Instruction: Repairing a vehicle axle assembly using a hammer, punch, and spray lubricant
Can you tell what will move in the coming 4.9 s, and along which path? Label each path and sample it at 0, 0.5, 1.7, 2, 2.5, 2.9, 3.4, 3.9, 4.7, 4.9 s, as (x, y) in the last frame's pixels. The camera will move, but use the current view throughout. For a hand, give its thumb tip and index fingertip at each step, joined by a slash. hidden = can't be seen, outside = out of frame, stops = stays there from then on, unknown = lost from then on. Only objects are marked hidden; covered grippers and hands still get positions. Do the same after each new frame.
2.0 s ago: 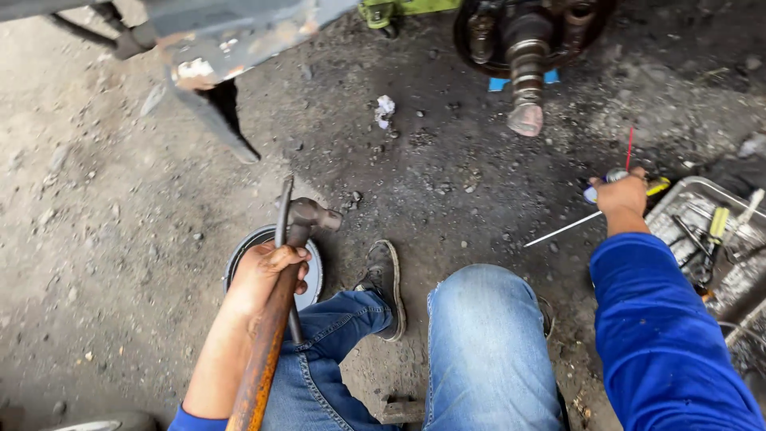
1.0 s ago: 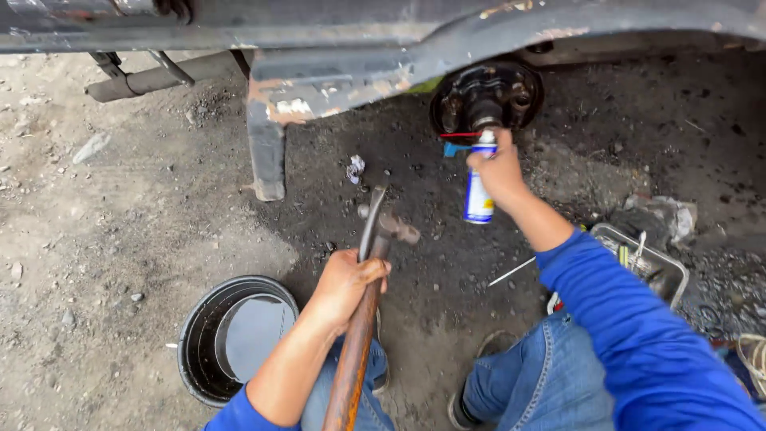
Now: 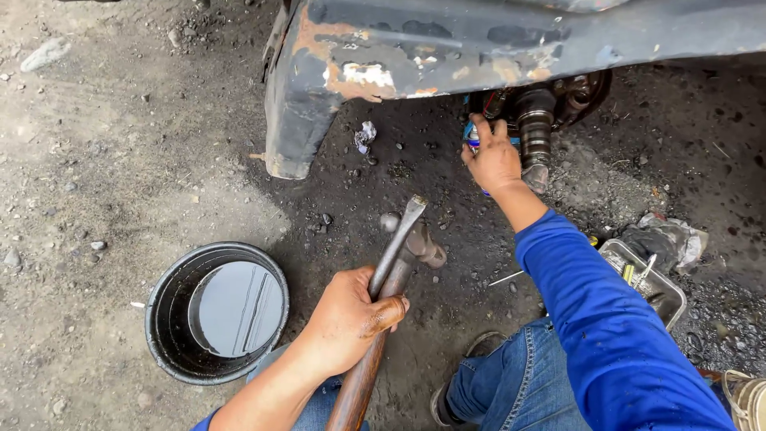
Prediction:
ball-peen hammer with wooden handle: (371, 335) (362, 338) (377, 335) (382, 329) (384, 331) (384, 332) (384, 333) (383, 335) (369, 357) (357, 346)
steel flat-tipped punch: (382, 273) (373, 274) (388, 258) (392, 255) (396, 258) (395, 259) (394, 260) (394, 261) (393, 254) (380, 247)
spray lubricant can with red straw: (478, 145) (476, 141) (488, 164) (488, 157) (494, 155) (495, 155) (496, 153) (499, 152) (621, 201) (605, 255)
left hand: (401, 307)/(382, 314) (391, 308)/(370, 313) (406, 285)/(401, 292) (410, 282)/(406, 288) (406, 288)/(402, 293) (406, 288)/(401, 295) (403, 290)/(400, 296) (402, 292)/(398, 295) (415, 267)/(408, 277) (404, 266)/(394, 273)
right hand: (465, 146)/(474, 115) (465, 143)/(474, 114) (503, 133)/(539, 122) (496, 129)/(528, 116) (505, 128)/(529, 115) (504, 127)/(528, 114) (506, 127)/(530, 113) (508, 126)/(538, 112) (626, 185)/(655, 182) (600, 253)/(623, 245)

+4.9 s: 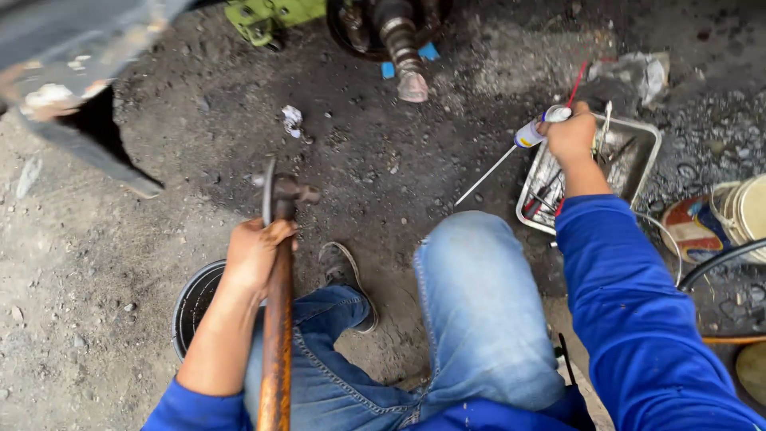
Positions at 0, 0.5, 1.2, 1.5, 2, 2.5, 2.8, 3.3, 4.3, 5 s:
ball-peen hammer with wooden handle: (279, 305) (280, 291) (287, 299) (288, 302) (296, 298) (327, 281) (368, 248) (392, 223) (378, 146) (379, 169)
steel flat-tipped punch: (266, 218) (267, 215) (273, 213) (271, 214) (270, 206) (290, 206) (316, 177) (353, 164) (303, 69) (330, 58)
spray lubricant can with red straw: (540, 128) (523, 164) (508, 169) (509, 169) (515, 166) stops
left hand: (296, 225)/(294, 234) (292, 224)/(290, 232) (297, 221)/(296, 230) (296, 222)/(294, 231) (295, 224)/(293, 229) (315, 211)/(313, 223) (341, 176)/(344, 185) (370, 172)/(361, 174) (314, 72)/(311, 80) (342, 62)/(339, 72)
right hand: (536, 128)/(557, 109) (519, 167)/(531, 148) (511, 170)/(523, 151) (509, 171)/(520, 151) (550, 196)/(557, 210) (607, 164)/(591, 170) (357, 263)/(366, 210) (366, 202)/(373, 187) (370, 153)/(373, 162) (366, 151)/(366, 158)

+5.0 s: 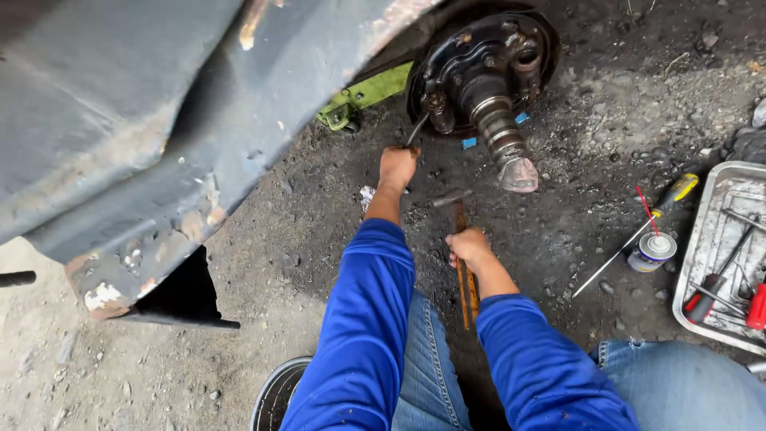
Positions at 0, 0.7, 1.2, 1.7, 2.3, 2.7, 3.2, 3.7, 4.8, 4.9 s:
ball-peen hammer with wooden handle: (464, 259) (448, 266) (454, 269) (446, 260) (436, 252) (429, 248) (424, 248) (422, 252) (423, 267) (419, 280)
steel flat-tipped punch: (406, 148) (407, 143) (406, 140) (406, 149) (408, 131) (410, 130) (409, 133) stops
left hand: (419, 152)/(415, 160) (426, 148)/(423, 159) (422, 139)/(419, 143) (419, 135)/(417, 149) (413, 128)/(408, 132) (410, 127)/(404, 132) (413, 132)/(409, 135) (411, 132)/(410, 134) (414, 134)/(418, 134) (414, 134)/(418, 134)
right hand: (448, 239)/(449, 246) (431, 247)/(432, 251) (436, 251)/(439, 253) (430, 240)/(431, 245) (420, 234)/(422, 238) (412, 230)/(415, 233) (406, 229)/(410, 229) (406, 233)/(410, 233) (406, 248)/(408, 250) (404, 256)/(407, 260)

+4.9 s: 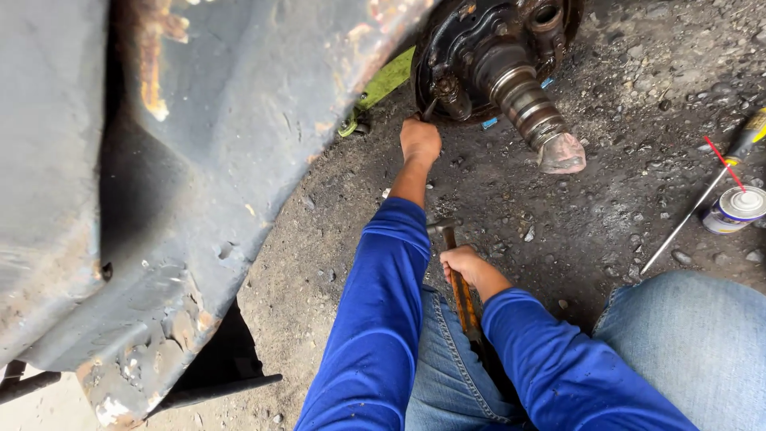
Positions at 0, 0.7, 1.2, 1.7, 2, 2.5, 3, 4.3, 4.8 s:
ball-peen hammer with wooden handle: (458, 281) (463, 256) (461, 256) (458, 251) (464, 279) (475, 259) (487, 258) (539, 187) (559, 227)
steel flat-tipped punch: (421, 132) (426, 133) (426, 132) (428, 131) (426, 133) (429, 127) (445, 179) (497, 111) (501, 105)
left hand: (427, 127)/(431, 126) (429, 128)/(426, 128) (429, 127)/(430, 128) (432, 128)/(431, 126) (430, 127)/(434, 126) (434, 136)/(434, 138) (462, 170)/(461, 178) (521, 108)/(519, 125) (520, 111)/(521, 118)
right hand: (438, 258)/(442, 261) (441, 241)/(443, 244) (441, 242)/(443, 243) (437, 232)/(441, 231) (446, 258)/(449, 261) (457, 245)/(457, 250) (474, 235)/(474, 239) (538, 162)/(537, 157) (551, 197)/(549, 203)

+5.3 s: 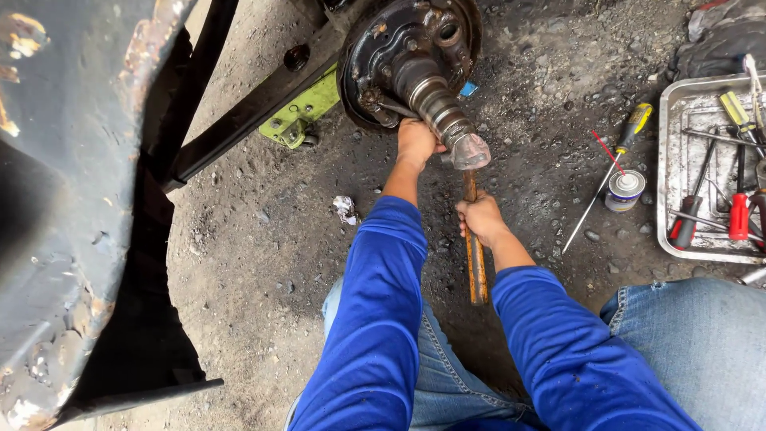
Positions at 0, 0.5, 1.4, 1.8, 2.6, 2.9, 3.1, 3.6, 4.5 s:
ball-peen hammer with wooden handle: (474, 230) (470, 237) (461, 237) (472, 248) (462, 233) (477, 240) (470, 229) (473, 244) (463, 229)
right hand: (459, 205)/(459, 208) (459, 214)/(458, 216) (453, 212)/(455, 216) (461, 228)/(463, 235) (453, 214)/(454, 213) (472, 218)/(470, 223) (459, 207)/(461, 207) (464, 221)/(466, 227) (454, 206)/(457, 206)

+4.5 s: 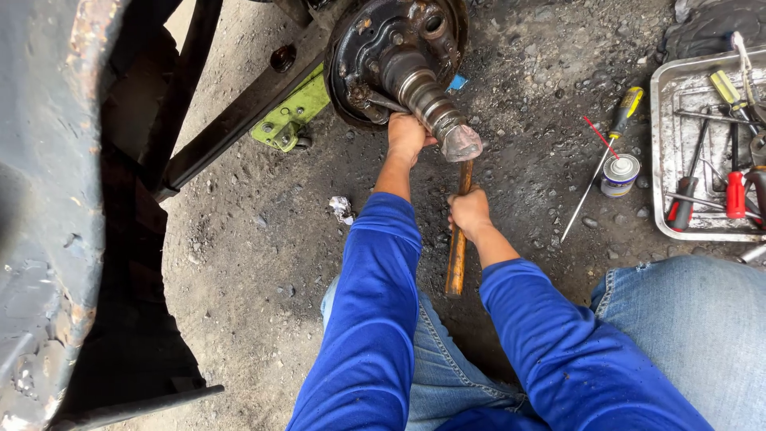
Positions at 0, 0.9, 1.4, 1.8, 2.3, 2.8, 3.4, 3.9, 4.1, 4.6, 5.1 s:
ball-peen hammer with wooden handle: (461, 219) (474, 240) (449, 247) (440, 253) (429, 254) (403, 254) (410, 270) (403, 252) (414, 274) (411, 262) (406, 265)
steel flat-tipped punch: (409, 115) (410, 116) (381, 167) (361, 154) (353, 150) (352, 141) (355, 142) (360, 137) (355, 139) (354, 145) (351, 145)
left hand: (423, 112)/(431, 119) (429, 110)/(435, 125) (391, 171)/(393, 181) (373, 149)/(374, 170) (366, 147)/(369, 160) (367, 129)/(367, 139) (369, 127)/(368, 139) (370, 135)/(373, 137) (370, 130)/(369, 141) (370, 135)/(373, 142) (367, 129)/(365, 142)
right hand: (451, 197)/(454, 196) (460, 220)/(462, 229) (437, 227)/(439, 233) (425, 234)/(429, 239) (409, 235)/(412, 241) (383, 240)/(387, 241) (389, 253)/(392, 255) (382, 242)/(385, 242) (395, 264)/(398, 265) (391, 244)/(397, 245) (384, 249)/(391, 250)

